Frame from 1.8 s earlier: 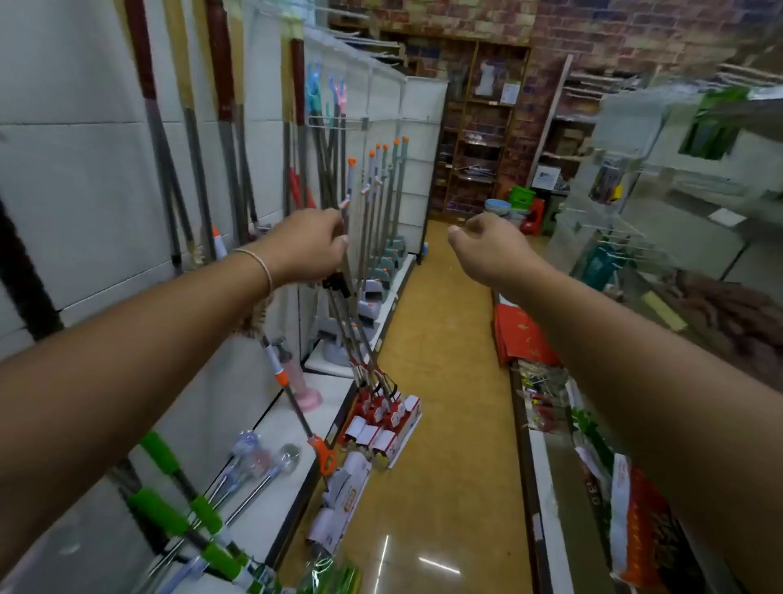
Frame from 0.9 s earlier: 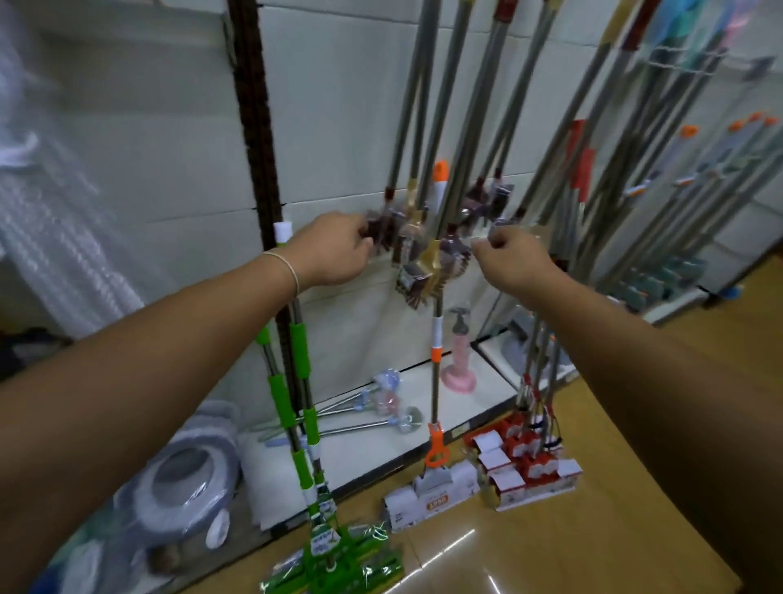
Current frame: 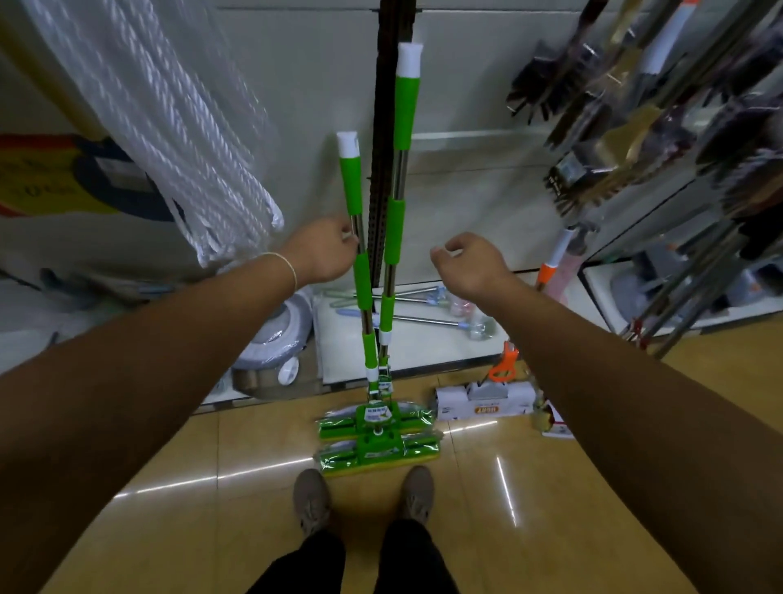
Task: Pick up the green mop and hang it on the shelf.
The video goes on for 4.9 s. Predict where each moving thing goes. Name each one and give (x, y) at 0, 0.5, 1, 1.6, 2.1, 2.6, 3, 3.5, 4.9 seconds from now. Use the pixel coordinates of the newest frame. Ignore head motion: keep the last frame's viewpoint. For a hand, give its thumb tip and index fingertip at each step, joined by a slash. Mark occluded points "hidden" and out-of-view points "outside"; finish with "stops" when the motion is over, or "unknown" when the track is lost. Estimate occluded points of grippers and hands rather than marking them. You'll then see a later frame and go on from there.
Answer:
green sponge mop: (363, 287) (363, 287) (361, 291) (377, 336) (407, 383) (518, 439) outside outside outside
left hand: (351, 234)/(347, 237) (338, 237)/(340, 246) (312, 242)/(313, 241) (390, 252)/(388, 254) (441, 325)/(424, 333) (728, 405)/(664, 390) outside unknown
right hand: (435, 244)/(449, 244) (376, 268)/(381, 263) (349, 262)/(356, 252) (362, 319)/(365, 313) (399, 371)/(407, 361) (522, 406)/(535, 392) outside outside outside

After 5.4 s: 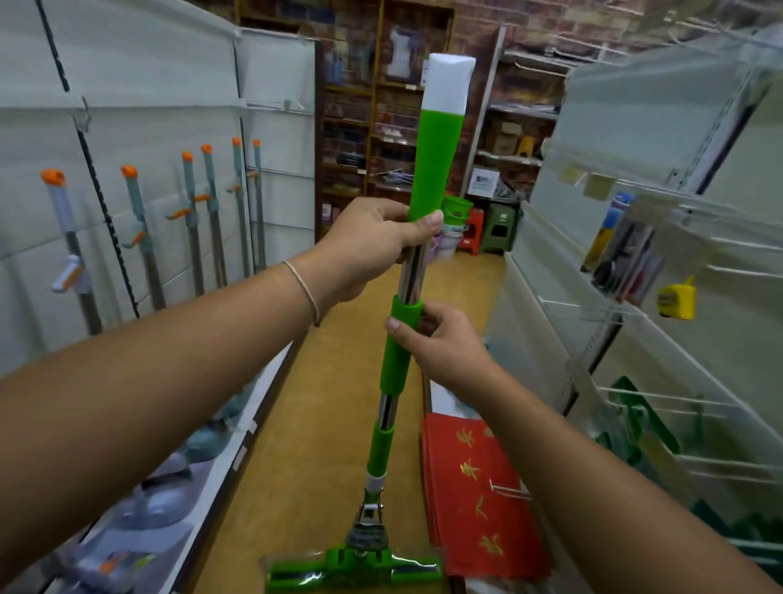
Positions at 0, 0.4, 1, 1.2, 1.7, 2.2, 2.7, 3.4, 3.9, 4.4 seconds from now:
green sponge mop: (398, 356) (402, 296) (414, 248) (423, 246) (440, 217) (469, 212) (484, 195) (510, 190) (517, 174) (524, 155)
left hand: (441, 216)/(437, 228) (427, 185)/(427, 192) (424, 152)/(428, 169) (407, 189)/(413, 192) (440, 212)/(443, 213) (468, 215)/(468, 217) (495, 182)/(500, 183) (533, 177)/(537, 175) (547, 149)/(552, 156) (562, 129)/(563, 130)
right hand: (385, 319)/(391, 321) (392, 265)/(399, 264) (409, 220)/(414, 225) (418, 215)/(422, 218) (435, 185)/(437, 184) (474, 157)/(476, 167) (497, 143)/(499, 153) (539, 129)/(543, 141) (552, 115)/(557, 120) (568, 88)/(571, 93)

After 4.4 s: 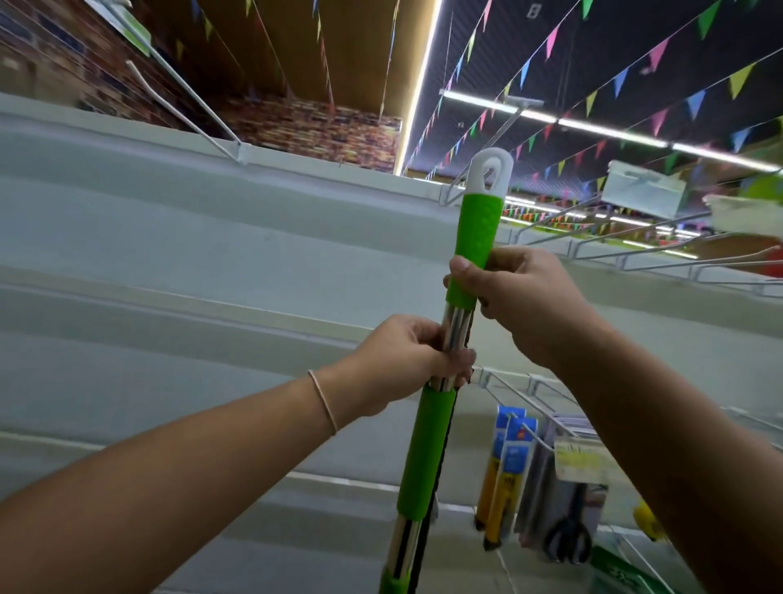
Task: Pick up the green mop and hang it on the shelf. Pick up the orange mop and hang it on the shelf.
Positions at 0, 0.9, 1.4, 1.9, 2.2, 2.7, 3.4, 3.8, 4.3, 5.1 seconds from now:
green sponge mop: (425, 456) (446, 415) (438, 389) (429, 379) (428, 379) (437, 382) hidden hidden hidden hidden
left hand: (469, 355)/(467, 355) (473, 323)/(468, 326) (456, 312)/(452, 317) (451, 309)/(445, 314) (450, 319)/(444, 324) (598, 364)/(598, 345) outside unknown
right hand: (452, 258)/(452, 270) (453, 254)/(457, 266) (438, 254)/(443, 268) (432, 252)/(438, 267) (435, 254)/(448, 282) (657, 345)/(666, 375) outside unknown

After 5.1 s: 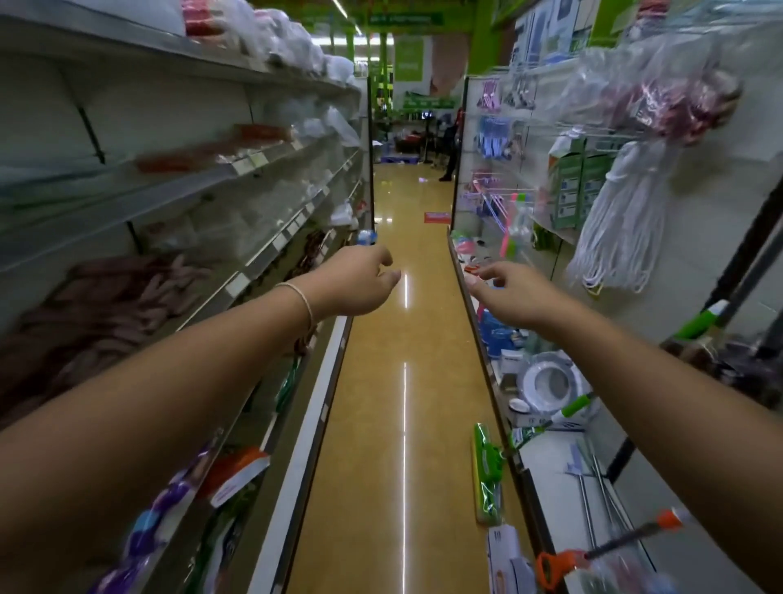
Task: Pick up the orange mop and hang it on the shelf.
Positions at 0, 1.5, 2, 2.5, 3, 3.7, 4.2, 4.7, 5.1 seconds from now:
green sponge mop: (580, 403) (580, 403) (580, 403) (580, 403) (635, 401) (589, 397) (563, 389) (545, 386) (546, 358)
left hand: (402, 269)/(391, 259) (532, 256)/(531, 256) (568, 257)/(571, 257) (611, 279)/(621, 282) (612, 305)/(621, 308) (599, 328)/(603, 333) (585, 331)/(589, 335) (560, 323)/(562, 325) (544, 283)/(545, 289)
right hand: (462, 274)/(475, 274) (577, 274)/(592, 287) (609, 275)/(623, 290) (642, 308)/(637, 324) (669, 323)/(674, 339) (622, 315)/(625, 319) (594, 306)/(597, 306) (567, 301)/(571, 300) (556, 259)/(558, 252)

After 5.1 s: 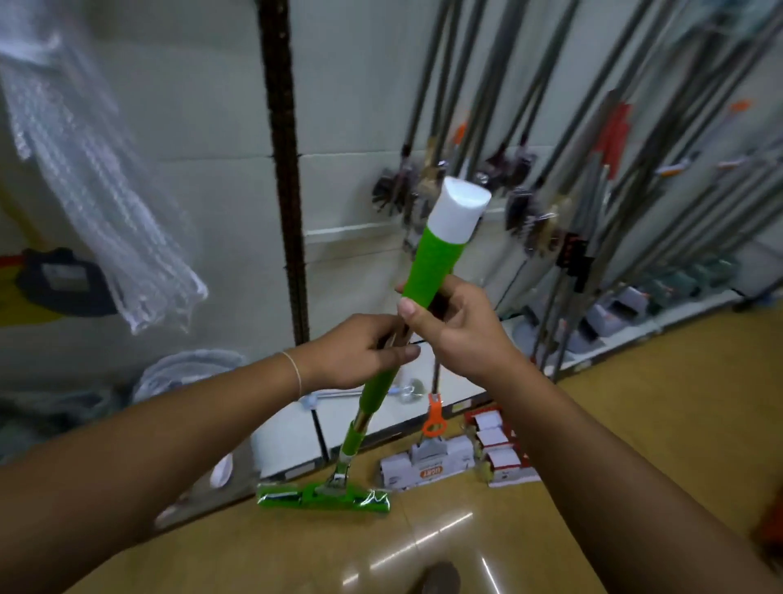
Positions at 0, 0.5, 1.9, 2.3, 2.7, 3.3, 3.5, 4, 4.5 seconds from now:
green sponge mop: (377, 389) (582, 353) outside outside outside outside outside outside outside
left hand: (418, 347)/(398, 351) (694, 296)/(709, 301) outside outside outside outside outside outside outside
right hand: (401, 305)/(399, 293) (753, 191)/(726, 205) outside outside outside outside outside outside outside

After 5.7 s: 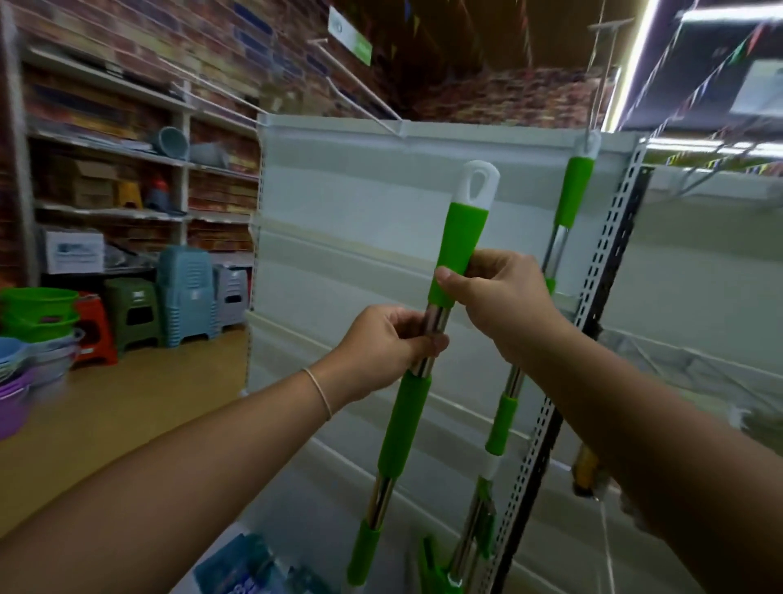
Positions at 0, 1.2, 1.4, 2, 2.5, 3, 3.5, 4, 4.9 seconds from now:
green sponge mop: (404, 426) (498, 335) (503, 333) (521, 330) (521, 330) (522, 324) (522, 331) (522, 331) hidden
left hand: (444, 340)/(444, 330) (545, 240)/(545, 240) (549, 244)/(546, 244) (560, 252)/(554, 257) (559, 252)/(557, 259) (541, 256)/(540, 252) (588, 308)/(593, 317) outside unknown
right hand: (433, 264)/(438, 262) (544, 173)/(544, 174) (546, 182)/(544, 182) (554, 199)/(555, 209) (551, 201)/(563, 214) (588, 230)/(589, 257) (664, 307)/(674, 324) outside unknown

